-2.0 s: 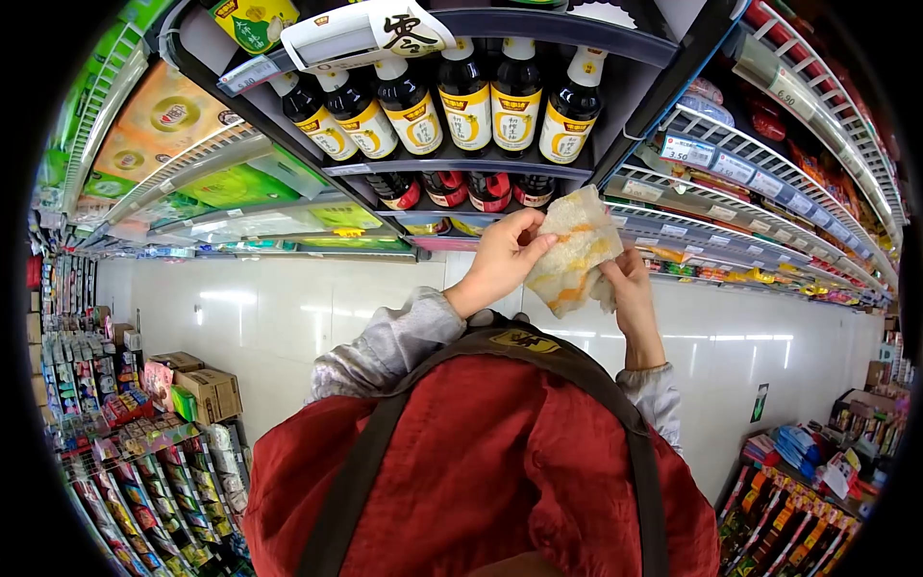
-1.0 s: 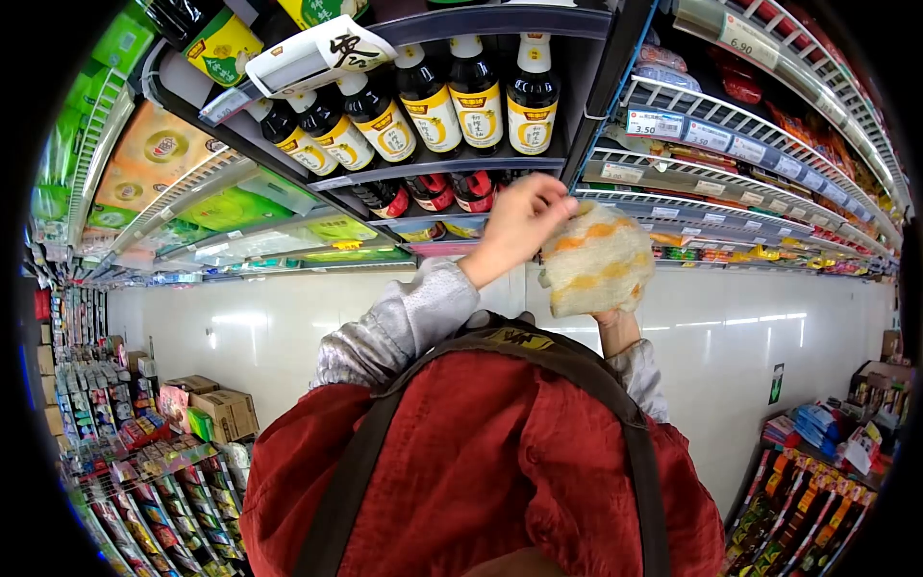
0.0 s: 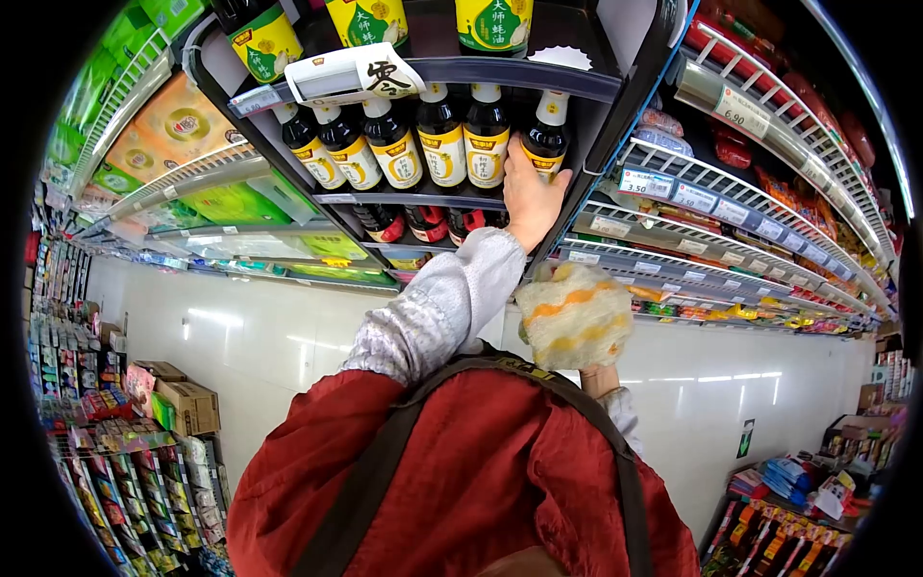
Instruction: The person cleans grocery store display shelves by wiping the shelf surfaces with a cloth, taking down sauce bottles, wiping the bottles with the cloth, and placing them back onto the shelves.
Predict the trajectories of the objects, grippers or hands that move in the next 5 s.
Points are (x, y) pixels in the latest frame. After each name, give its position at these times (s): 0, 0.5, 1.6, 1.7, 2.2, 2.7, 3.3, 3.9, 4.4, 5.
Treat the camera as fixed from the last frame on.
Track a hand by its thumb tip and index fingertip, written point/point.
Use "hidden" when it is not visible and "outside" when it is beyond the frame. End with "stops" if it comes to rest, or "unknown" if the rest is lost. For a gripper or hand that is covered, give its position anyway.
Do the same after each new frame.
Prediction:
beige cloth with colored stripes: (574, 316) (582, 320) (618, 234) (617, 234) (640, 264) (650, 267) (647, 256) (644, 259) (649, 257) (653, 261)
soy sauce bottle with yellow-white label: (545, 141) (548, 157) (557, 293) (552, 289) (576, 286) (590, 274) (574, 285) (576, 288) stops
left hand: (562, 172)/(519, 141) (562, 173)/(528, 138) (547, 286)/(579, 295) (555, 287)/(574, 286) (575, 329)/(573, 283) (569, 316)/(552, 260) (529, 276)/(588, 328) (565, 309)/(582, 302) (559, 311)/(584, 309) (562, 310)/(587, 308)
right hand: (619, 300)/(588, 277) (626, 309)/(599, 284) (636, 207)/(626, 188) (638, 216)/(617, 191) (671, 253)/(651, 221) (677, 259)/(663, 234) (667, 240)/(655, 216) (675, 234)/(659, 212) (677, 244)/(661, 222) (682, 243)/(664, 221)

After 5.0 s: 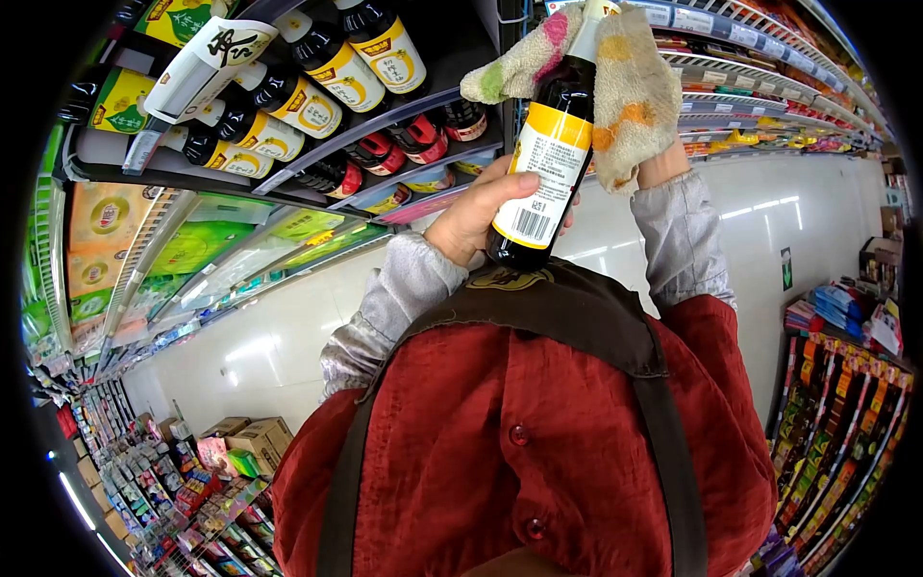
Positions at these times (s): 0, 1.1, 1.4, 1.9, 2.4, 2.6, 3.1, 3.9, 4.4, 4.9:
beige cloth with colored stripes: (626, 89) (622, 87) (621, 89) (616, 91) (612, 92) (608, 89) (598, 86) (466, 76) (456, 93) (456, 78)
soy sauce bottle with yellow-white label: (554, 149) (555, 149) (554, 153) (552, 152) (544, 155) (540, 157) (539, 166) (331, 193) (307, 228) (305, 205)
left hand: (536, 174)/(570, 165) (537, 180)/(559, 167) (531, 175)/(556, 166) (499, 148)/(556, 165) (503, 156)/(553, 170) (494, 158)/(554, 173) (514, 190)/(559, 184) (364, 247)/(357, 198) (335, 279)/(322, 232) (328, 265)/(313, 212)
right hand: (651, 60)/(619, 42) (650, 66)/(617, 49) (645, 70)/(614, 48) (635, 71)/(605, 51) (634, 67)/(603, 45) (634, 64)/(600, 44) (617, 59)/(575, 45) (465, 79)/(457, 55) (436, 40)/(444, 34) (426, 38)/(439, 21)

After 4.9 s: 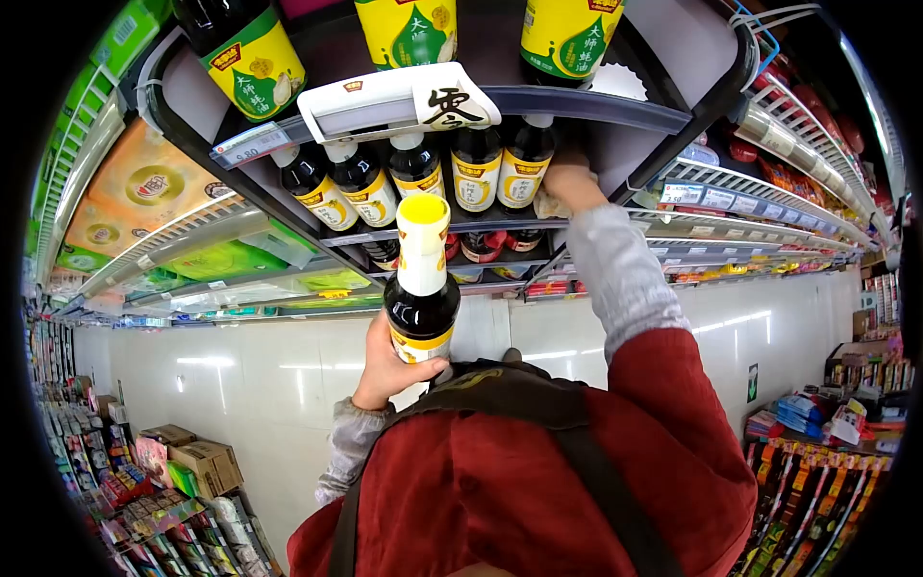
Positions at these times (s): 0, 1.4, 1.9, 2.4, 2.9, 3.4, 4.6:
beige cloth with colored stripes: (549, 203) (557, 180) (556, 189) (547, 190) (539, 192) (552, 200) (517, 178)
soy sauce bottle with yellow-white label: (421, 296) (739, 12) (684, 13) (684, 74) (673, 37) stops
soy sauce bottle with yellow-white label: (526, 164) (526, 164) (526, 164) (526, 164) (526, 164) (526, 164) (517, 193)
left hand: (445, 365)/(425, 303) (781, 85)/outside (715, 68)/(656, 4) (703, 73)/(664, 22) (522, 225)/(502, 189) (531, 220)/(498, 176) (537, 229)/(528, 208)
right hand: (537, 158)/(549, 142) (545, 186)/(543, 180) (544, 186)/(543, 181) (541, 181)/(538, 174) (529, 137)/(531, 132) (547, 163)/(547, 156) (527, 122)/(540, 104)

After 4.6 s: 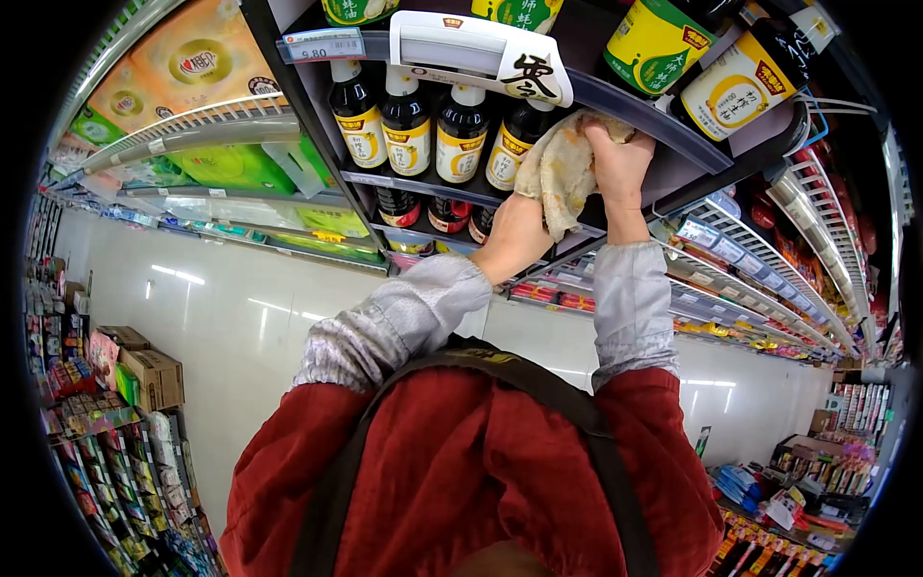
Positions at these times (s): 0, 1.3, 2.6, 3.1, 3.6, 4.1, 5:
beige cloth with colored stripes: (560, 166) (658, 246) (646, 289) (603, 305) (561, 269) (517, 276) (542, 281)
soy sauce bottle with yellow-white label: (555, 180) (653, 213) (652, 261) (567, 299) (461, 270) (389, 284) (500, 260)
left hand: (559, 222)/(556, 200) (602, 238)/(617, 184) (595, 296)/(590, 244) (512, 337)/(513, 287) (457, 341)/(482, 298) (354, 332)/(429, 312) (500, 330)/(486, 277)
right hand: (587, 119)/(602, 107) (704, 250)/(722, 207) (685, 247)/(689, 226) (654, 265)/(634, 251) (613, 228)/(584, 217) (564, 222)/(537, 216) (559, 229)/(545, 204)

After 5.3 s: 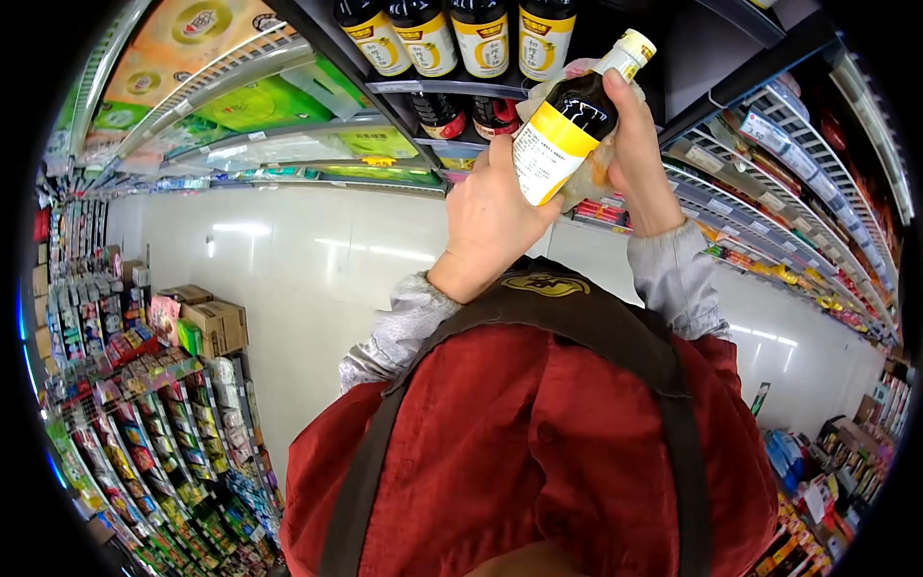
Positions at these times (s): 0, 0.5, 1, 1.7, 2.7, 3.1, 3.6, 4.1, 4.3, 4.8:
beige cloth with colored stripes: (591, 162) (546, 105) (555, 112) (564, 111) (574, 115) (574, 117) (581, 110) (634, 94) (609, 75) (598, 70)
soy sauce bottle with yellow-white label: (567, 133) (600, 149) (614, 154) (625, 155) (626, 160) (628, 162) (632, 162) (472, 135) (439, 155) (381, 200)
left hand: (552, 199)/(511, 151) (601, 221)/(574, 164) (619, 226)/(593, 178) (622, 228)/(593, 175) (626, 230)/(599, 182) (631, 233)/(602, 181) (632, 234)/(608, 178) (505, 203)/(483, 156) (476, 215)/(452, 171) (409, 249)/(387, 212)
right hand: (606, 73)/(582, 68) (650, 79)/(609, 65) (667, 85)/(616, 69) (685, 94)/(625, 75) (680, 95)/(631, 78) (686, 100)/(637, 82) (686, 106)/(643, 83) (639, 39)/(660, 39) (604, 78)/(619, 72) (572, 20)/(581, 5)

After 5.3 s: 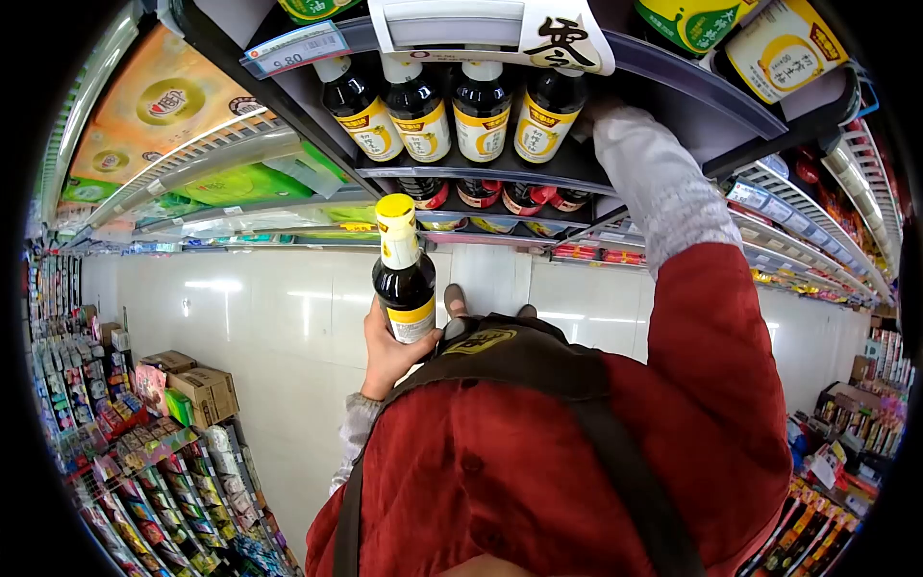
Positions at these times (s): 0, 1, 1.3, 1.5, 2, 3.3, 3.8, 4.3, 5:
beige cloth with colored stripes: (583, 127) (592, 135) (604, 159) (592, 159) (585, 164) (577, 133) (678, 249) (692, 313) (668, 171)
soy sauce bottle with yellow-white label: (404, 281) (389, 274) (399, 268) (412, 256) (428, 248) (532, 220) (631, 163) (646, 126) (660, 119)
left hand: (438, 332)/(410, 294) (423, 321)/(394, 284) (429, 320)/(404, 281) (438, 310)/(414, 268) (450, 305)/(426, 256) (561, 260)/(525, 194) (639, 196)/(623, 137) (645, 158)/(631, 122) (641, 149)/(647, 127)
right hand: (527, 90)/(522, 67) (541, 100)/(541, 85) (558, 117)/(554, 101) (596, 160)/(591, 148) (573, 151)/(583, 106) (575, 120)/(580, 121) (684, 232)/(681, 225) (702, 297)/(695, 277) (689, 109)/(693, 107)

